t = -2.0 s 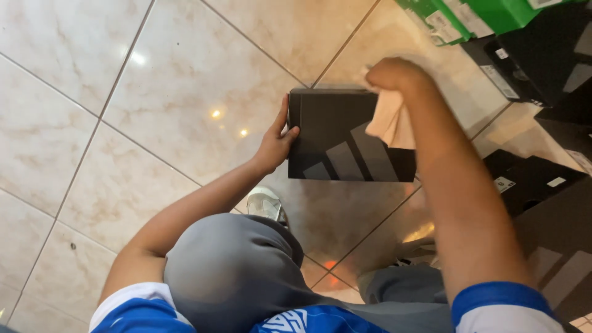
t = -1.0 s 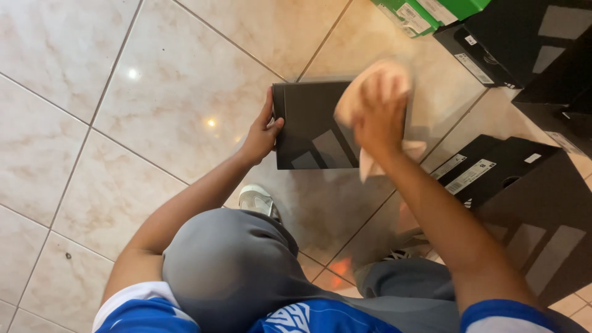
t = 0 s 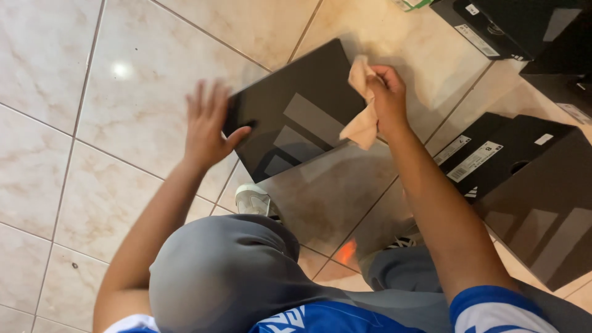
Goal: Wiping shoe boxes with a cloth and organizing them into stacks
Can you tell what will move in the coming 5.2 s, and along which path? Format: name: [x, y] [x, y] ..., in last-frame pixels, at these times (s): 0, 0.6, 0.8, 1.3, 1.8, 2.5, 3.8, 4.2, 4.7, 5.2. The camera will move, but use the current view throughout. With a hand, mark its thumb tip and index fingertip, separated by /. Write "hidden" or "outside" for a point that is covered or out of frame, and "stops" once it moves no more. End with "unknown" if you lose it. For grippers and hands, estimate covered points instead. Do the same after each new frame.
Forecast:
pale peach cloth: [363, 106] [342, 89] [344, 134] [357, 56] [341, 156] [204, 91] [318, 78] [341, 103] [350, 110] [533, 278]
black Adidas shoe box: [294, 109] [298, 111] [296, 111] [298, 109] [277, 115] [227, 109] [255, 104] [239, 87] [259, 83] outside
left hand: [254, 129]/[227, 86] [269, 132]/[252, 108] [265, 128]/[248, 103] [270, 132]/[253, 107] [261, 133]/[250, 110] [170, 88]/[203, 91] [263, 150]/[277, 117] [221, 124]/[215, 110] [207, 105]/[196, 100] [401, 139]/[396, 106]
right hand: [368, 78]/[368, 68] [348, 94]/[353, 83] [340, 141]/[338, 143] [356, 77]/[355, 56] [344, 170]/[329, 156] [196, 112]/[180, 80] [295, 54]/[307, 9] [308, 83]/[322, 65] [321, 87]/[334, 69] [551, 237]/[537, 221]

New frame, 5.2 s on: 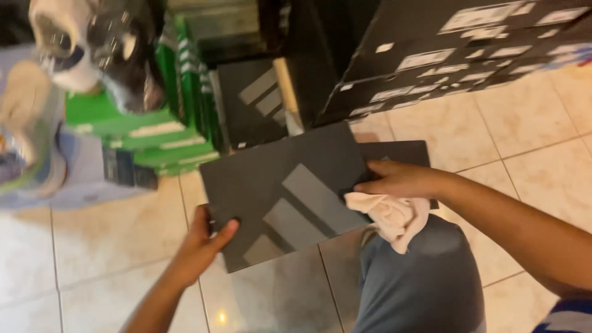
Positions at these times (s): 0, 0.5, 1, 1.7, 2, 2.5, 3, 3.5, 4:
pale peach cloth: [393, 215] [504, 192] [493, 179] [496, 160] [390, 130] [303, 113] [283, 114] [279, 141] [248, 190]
black Adidas shoe box: [287, 196] [455, 136] [443, 131] [436, 128] [402, 130] stops
black Adidas shoe box: [253, 102] [253, 102] [253, 102] [253, 102] [253, 102] [257, 85] [274, 124] [250, 154] [256, 212]
left hand: [232, 227]/[225, 212] [377, 147]/[372, 153] [373, 156]/[362, 147] [367, 155]/[346, 142] [328, 138]/[322, 137] [272, 141]/[267, 123] [274, 150]/[254, 133] [211, 160]/[198, 165] [210, 224]/[205, 232]
right hand: [363, 189]/[363, 184] [490, 162]/[478, 168] [479, 158]/[470, 158] [479, 133]/[483, 135] [376, 116]/[367, 106] [272, 98]/[273, 91] [262, 97]/[265, 78] [270, 133]/[268, 113] [225, 194]/[211, 181]

